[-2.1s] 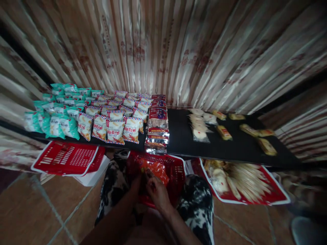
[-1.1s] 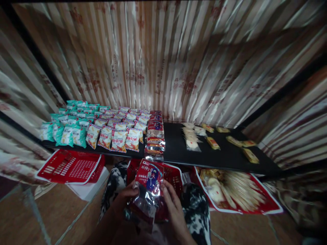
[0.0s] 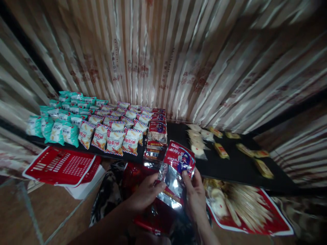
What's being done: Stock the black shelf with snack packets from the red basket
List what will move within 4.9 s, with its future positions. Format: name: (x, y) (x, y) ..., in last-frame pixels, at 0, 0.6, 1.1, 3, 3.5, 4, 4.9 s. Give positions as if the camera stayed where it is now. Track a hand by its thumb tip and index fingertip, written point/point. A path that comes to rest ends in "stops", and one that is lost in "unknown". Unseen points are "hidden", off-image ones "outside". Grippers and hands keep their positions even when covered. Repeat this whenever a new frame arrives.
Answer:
red and silver snack packet: (174, 174) (164, 139) (159, 137) stops
red and silver snack packet: hidden hidden hidden hidden (143, 198) (144, 196) (184, 233)
left hand: (167, 184)/(169, 177) (158, 152)/(154, 141) unknown
right hand: (184, 171)/(187, 163) (168, 133)/(174, 126) (165, 133)/(165, 128) unknown

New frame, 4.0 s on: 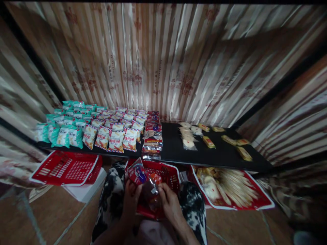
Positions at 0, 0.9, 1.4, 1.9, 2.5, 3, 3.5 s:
red and silver snack packet: (145, 182) (178, 201) (172, 135) (157, 111) (155, 114) stops
left hand: (140, 185)/(131, 178) (172, 208)/(166, 186) (166, 143)/(159, 135) (156, 122)/(156, 116) (157, 122)/(160, 118) (155, 122)/(158, 119) (154, 122)/(157, 120)
right hand: (159, 187)/(157, 193) (187, 191)/(183, 181) (178, 126)/(179, 125) (158, 108)/(160, 105) (159, 112)/(161, 109) (154, 115)/(155, 114) (158, 111)/(158, 112)

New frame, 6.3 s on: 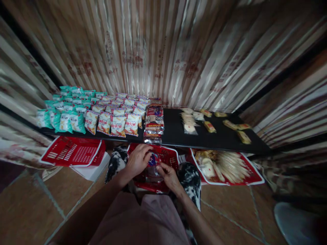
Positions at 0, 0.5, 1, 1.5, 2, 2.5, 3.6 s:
red and silver snack packet: (153, 169) (166, 148) (169, 117) (160, 104) (157, 101) (156, 99) (157, 105)
left hand: (150, 153)/(153, 150) (159, 161)/(158, 151) (162, 128)/(159, 119) (160, 110)/(156, 106) (156, 107)/(154, 104) (155, 107)/(153, 103) unknown
right hand: (157, 167)/(155, 171) (173, 151)/(170, 147) (175, 107)/(173, 109) (165, 99)/(164, 101) (162, 99)/(164, 98) (161, 95)/(162, 95) (159, 101)/(159, 101)

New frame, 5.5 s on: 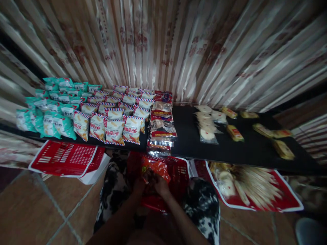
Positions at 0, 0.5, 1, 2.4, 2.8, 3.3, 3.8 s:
red and silver snack packet: (149, 180) (147, 199) (149, 195) (179, 181) (166, 179) (183, 188) (172, 120)
left hand: (149, 169)/(149, 170) (149, 175)/(148, 174) (149, 192)/(147, 194) (167, 208)/(171, 187) (170, 207)/(167, 185) (183, 192)/(184, 181) (167, 135)/(158, 122)
right hand: (152, 179)/(150, 175) (144, 198)/(142, 194) (147, 192)/(145, 193) (196, 203)/(186, 184) (186, 230)/(174, 209) (199, 167)/(191, 159) (174, 105)/(175, 106)

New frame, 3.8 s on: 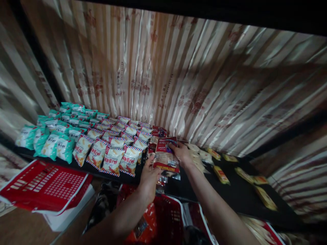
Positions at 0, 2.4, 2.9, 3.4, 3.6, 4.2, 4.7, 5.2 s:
red and silver snack packet: (166, 156) (156, 146) stops
red and silver snack packet: hidden hidden hidden outside outside (167, 232) (178, 213) (166, 168)
left hand: (161, 169)/(154, 156) (134, 214)/(136, 213) unknown
right hand: (168, 143)/(169, 144) (155, 211)/(152, 211) unknown

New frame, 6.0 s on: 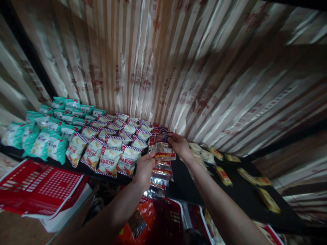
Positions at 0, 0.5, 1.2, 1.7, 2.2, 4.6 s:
red and silver snack packet: (163, 146) (161, 144) (159, 152) stops
right hand: (168, 138)/(167, 135) (164, 136)/(161, 134) (165, 146)/(164, 142) (167, 144)/(166, 140) (181, 192)/(178, 184) (174, 141)/(165, 138)

